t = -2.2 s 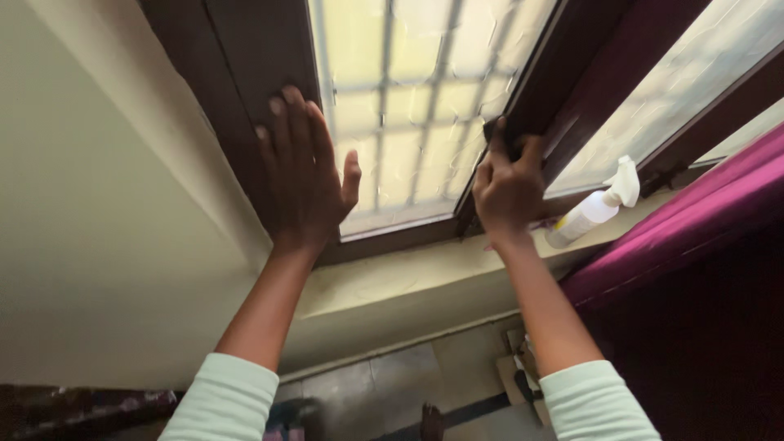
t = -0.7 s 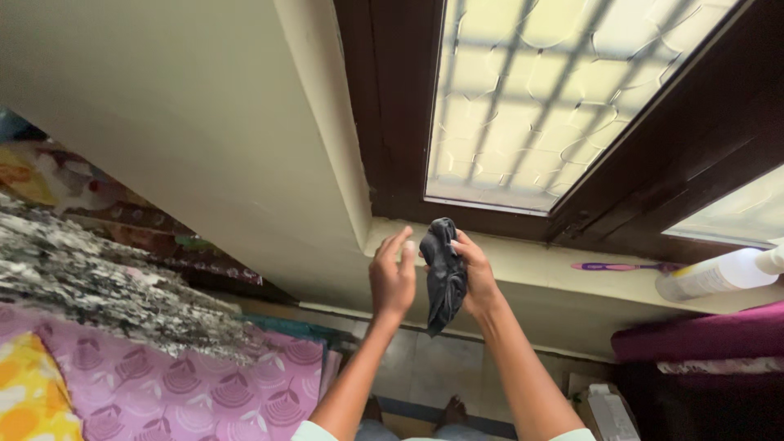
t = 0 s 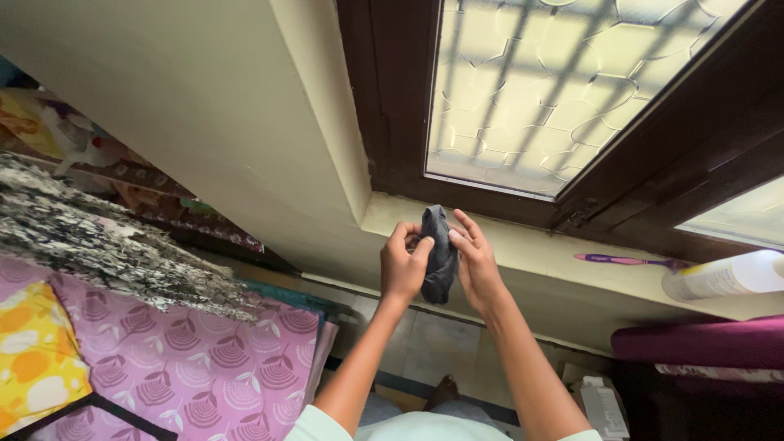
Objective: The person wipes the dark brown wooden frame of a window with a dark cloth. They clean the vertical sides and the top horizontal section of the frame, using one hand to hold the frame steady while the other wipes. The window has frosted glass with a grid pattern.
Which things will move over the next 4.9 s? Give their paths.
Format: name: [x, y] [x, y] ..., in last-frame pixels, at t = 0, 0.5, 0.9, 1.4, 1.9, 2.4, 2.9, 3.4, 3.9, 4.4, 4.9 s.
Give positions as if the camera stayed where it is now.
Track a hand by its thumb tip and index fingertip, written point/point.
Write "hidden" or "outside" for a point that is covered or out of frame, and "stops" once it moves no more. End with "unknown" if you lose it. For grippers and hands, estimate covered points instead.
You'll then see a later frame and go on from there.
dark grey cloth: [437, 254] [431, 255] [438, 255] [426, 253] [435, 251] [427, 233] [416, 118] [419, 192] [440, 192] [428, 120] [428, 39]
left hand: [428, 238]/[422, 232] [397, 227]/[396, 215] [411, 241]/[412, 224] [412, 236]/[413, 221] [411, 266]/[415, 225] [418, 238]/[418, 238] [419, 141]/[418, 108] [411, 206]/[422, 183] [441, 204]/[443, 176] [418, 145]/[430, 110] [416, 79]/[429, 27]
right hand: [452, 234]/[447, 215] [452, 248]/[439, 236] [454, 244]/[442, 228] [452, 247]/[452, 227] [442, 250]/[461, 208] [435, 256]/[441, 235] [487, 198]/[497, 163] [494, 207]/[505, 167] [528, 199]/[541, 162] [525, 154]/[539, 103] [520, 156]/[537, 104]

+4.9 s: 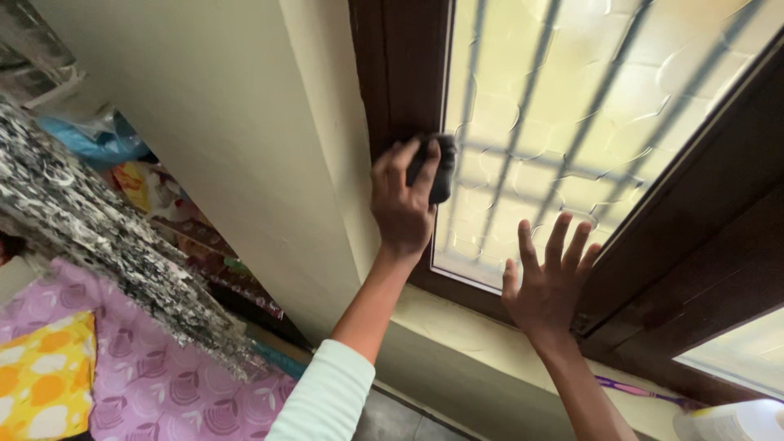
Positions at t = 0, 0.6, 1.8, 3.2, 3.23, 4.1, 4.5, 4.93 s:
dark grey cloth: [432, 165] [431, 134] [437, 72] outside outside outside outside outside
left hand: [423, 191]/[433, 158] [425, 159]/[444, 118] [443, 71]/[452, 55] outside outside outside outside outside
right hand: [511, 263]/[523, 222] [509, 186]/[525, 135] [579, 95]/[609, 34] outside outside outside outside outside

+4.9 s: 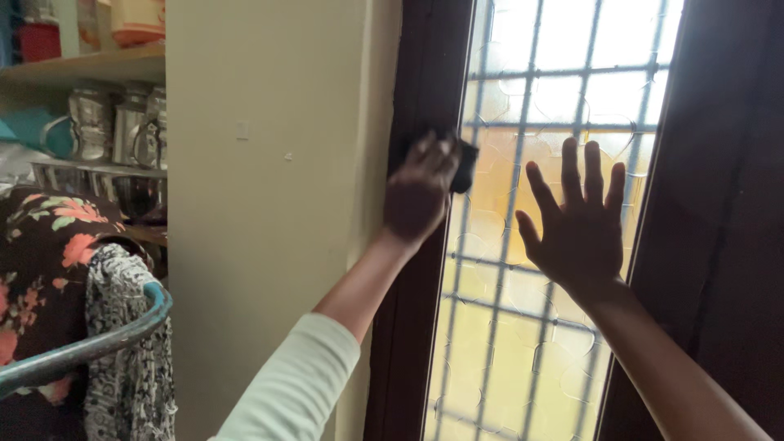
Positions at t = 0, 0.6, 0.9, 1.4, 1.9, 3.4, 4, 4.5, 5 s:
dark grey cloth: [448, 162] [457, 147] [460, 62] [458, 67] [442, 213] outside outside outside [485, 20]
left hand: [434, 170]/[456, 147] [447, 144]/[460, 134] [440, 82]/[466, 56] [438, 76]/[461, 51] [437, 218]/[441, 213] outside outside outside [477, 27]/[480, 14]
right hand: [519, 214]/[529, 165] [522, 212]/[534, 168] [523, 149]/[539, 109] [541, 139]/[557, 94] [541, 148]/[556, 98] stops

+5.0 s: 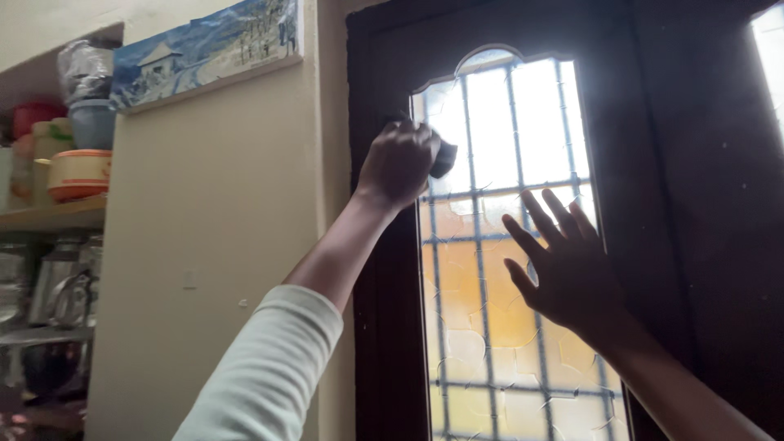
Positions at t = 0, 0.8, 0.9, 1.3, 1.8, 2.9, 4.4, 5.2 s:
dark grey cloth: [429, 149] [415, 120] [432, 121] [436, 178] [447, 155] [448, 203] outside outside
left hand: [423, 156]/[424, 145] [408, 138]/[416, 124] [422, 141]/[428, 123] [434, 174]/[433, 179] [443, 157]/[446, 149] [445, 211]/[449, 201] outside/[454, 428] [417, 433]/[400, 386]
right hand: [507, 263]/[506, 217] [509, 263]/[510, 219] [510, 263]/[512, 220] [519, 257]/[520, 222] [525, 259]/[522, 226] [550, 276]/[528, 241] outside outside

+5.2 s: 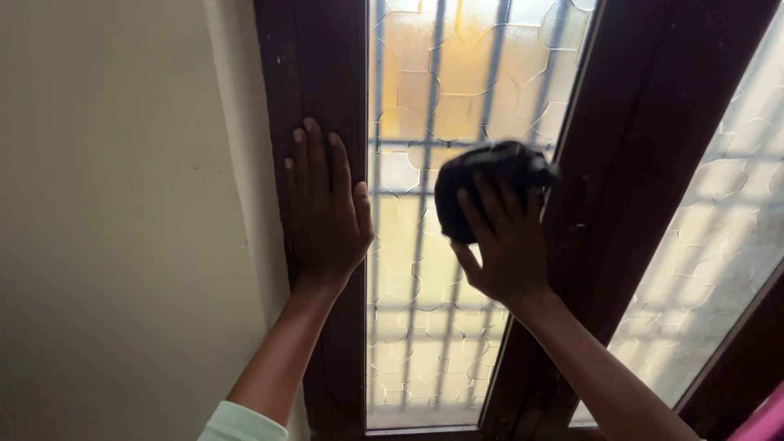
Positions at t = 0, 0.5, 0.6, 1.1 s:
dark grey cloth: [488, 186] [476, 130] [450, 216] [431, 263]
left hand: [355, 184]/[332, 136] [357, 186]/[334, 139] [356, 185]/[333, 138] [349, 229]/[332, 186]
right hand: [456, 244]/[463, 198] [442, 188]/[442, 153] [444, 252]/[415, 230] [435, 289]/[410, 266]

